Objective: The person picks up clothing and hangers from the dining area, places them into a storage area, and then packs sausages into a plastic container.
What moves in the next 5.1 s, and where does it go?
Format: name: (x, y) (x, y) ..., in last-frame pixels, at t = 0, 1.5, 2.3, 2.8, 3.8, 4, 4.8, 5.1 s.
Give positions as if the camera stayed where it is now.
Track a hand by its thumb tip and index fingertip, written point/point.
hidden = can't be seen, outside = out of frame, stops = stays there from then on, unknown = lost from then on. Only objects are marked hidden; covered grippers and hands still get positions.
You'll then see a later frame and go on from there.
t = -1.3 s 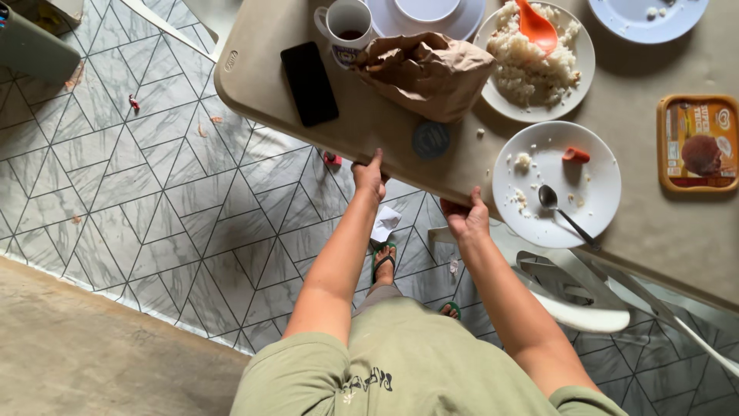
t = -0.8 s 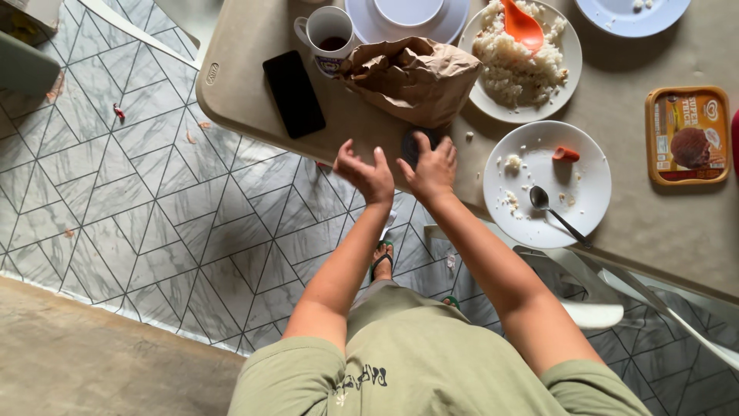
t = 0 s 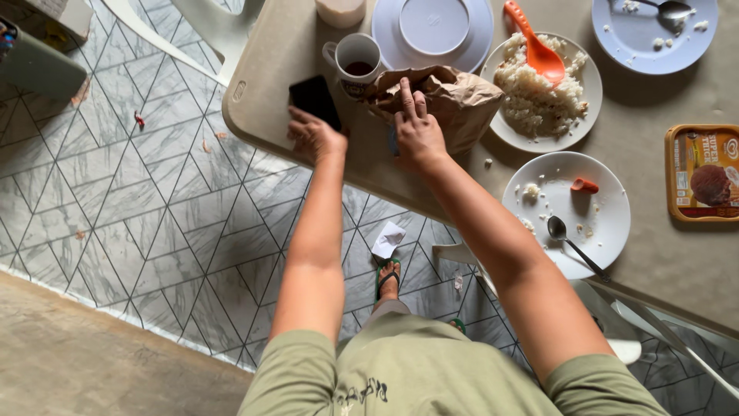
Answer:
black smartphone: (315, 104) (533, 212) outside outside outside outside outside outside
small round blue tin: (394, 141) (576, 224) outside outside outside outside outside outside
left hand: (338, 137)/(284, 110) (543, 259)/(519, 183) outside outside outside outside outside outside
right hand: (403, 130)/(402, 112) (608, 237)/(603, 207) outside outside outside outside outside outside

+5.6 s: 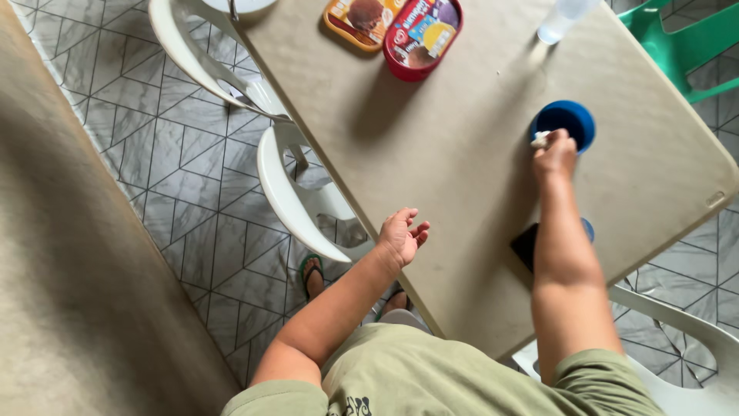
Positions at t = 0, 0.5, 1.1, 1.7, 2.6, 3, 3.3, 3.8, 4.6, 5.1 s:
crumpled white tissue: (540, 140) (369, 128) (291, 51) (341, 14) (320, 20) outside outside outside hidden hidden
blue plastic cup: (563, 127) (384, 110) (291, 29) (308, 36) (346, 10) (351, 15) (351, 15) (351, 15) hidden hidden
orange ice cream tub: (358, 20) (358, 20) (358, 20) outside outside outside outside outside hidden hidden
left hand: (413, 211)/(407, 214) (327, 158)/(327, 158) (282, 71)/(282, 75) (285, 30)/(290, 33) (335, 21)/(316, 5) outside outside outside outside outside
right hand: (544, 148)/(551, 136) (366, 137)/(372, 123) (289, 62)/(289, 47) (325, 1)/(334, 6) (312, 13)/outside outside outside outside outside outside

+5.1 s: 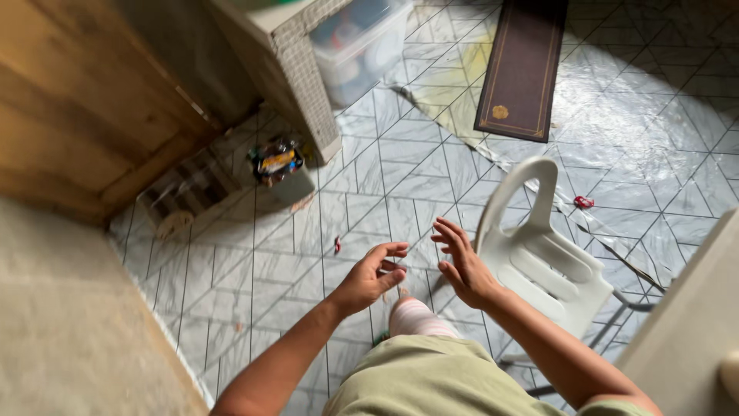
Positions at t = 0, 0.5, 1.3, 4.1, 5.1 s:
left hand: (403, 273)/(406, 246) (397, 78)/(401, 63) outside outside outside
right hand: (437, 263)/(437, 224) (448, 88)/(453, 65) outside outside outside

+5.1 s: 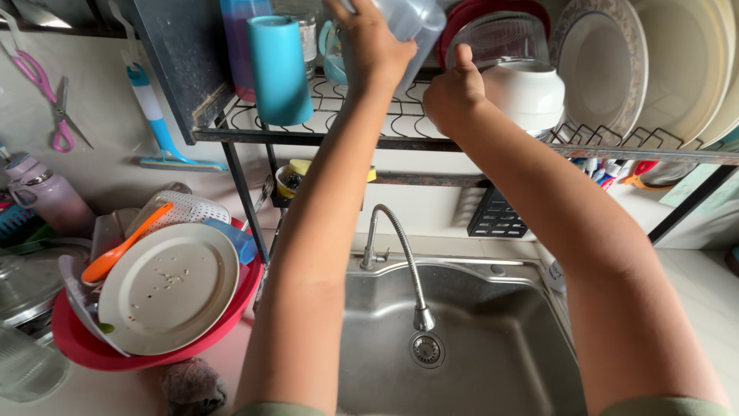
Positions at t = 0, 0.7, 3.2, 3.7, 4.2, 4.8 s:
clear plastic container: (404, 32) (384, 42) (412, 68) (403, 69) (362, 96) (230, 388)
frosted plastic tumbler: hidden (429, 65) (456, 87) (456, 87) (456, 87) hidden
left hand: (408, 41)/outside (410, 41)/(374, 30) (441, 67)/(401, 48) (399, 53)/(390, 59) (349, 121)/(294, 82) outside/(163, 405)
right hand: (449, 113)/(456, 111) (467, 121)/(467, 106) unknown

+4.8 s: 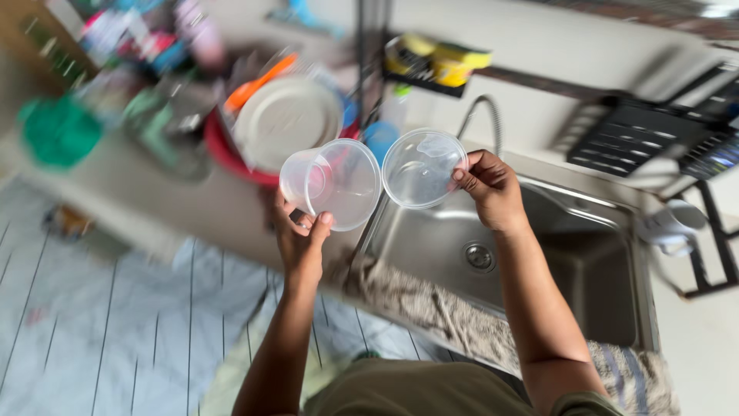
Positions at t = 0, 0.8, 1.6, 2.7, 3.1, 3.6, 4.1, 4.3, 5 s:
clear plastic container: (331, 185) outside outside outside outside outside outside outside outside
clear round plastic lid: (424, 169) outside outside outside outside outside outside outside outside
left hand: (327, 216)/(284, 183) outside outside outside outside outside outside outside outside
right hand: (457, 172)/(459, 169) outside outside outside outside outside outside outside outside

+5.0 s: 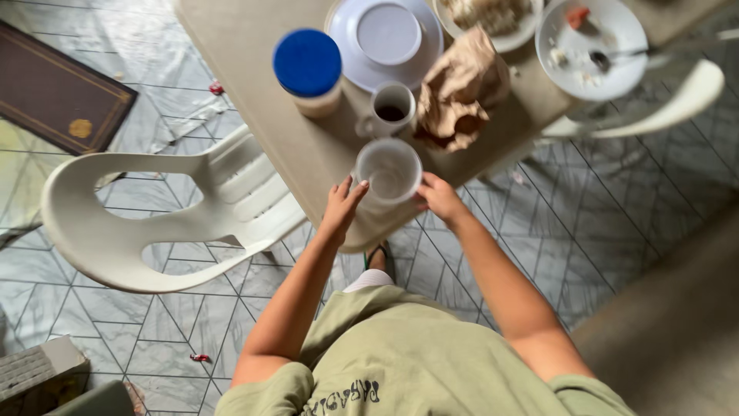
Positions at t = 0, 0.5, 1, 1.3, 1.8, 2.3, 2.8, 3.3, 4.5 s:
plastic jar with blue lid: (309, 70) (310, 69) (284, 42) stops
pale lavender plate: (387, 37) (387, 37) (386, 31) outside outside outside outside outside outside
cream plate with two sausages: hidden outside outside outside outside outside outside outside (680, 65)
left hand: (361, 180)/(349, 174) (312, 73)/(290, 94) (277, 64)/(285, 78) (328, 90)/(334, 94) (350, 64)/(351, 63) (351, 42)/(353, 38) (340, 96)/(344, 99) (384, 87)/(390, 83) (544, 142)/(542, 138)
right hand: (416, 182)/(410, 173) (419, 70)/(407, 42) (417, 78)/(391, 35) outside outside outside outside/(393, 6) (515, 13)/(506, 12) (640, 47)/(645, 42)

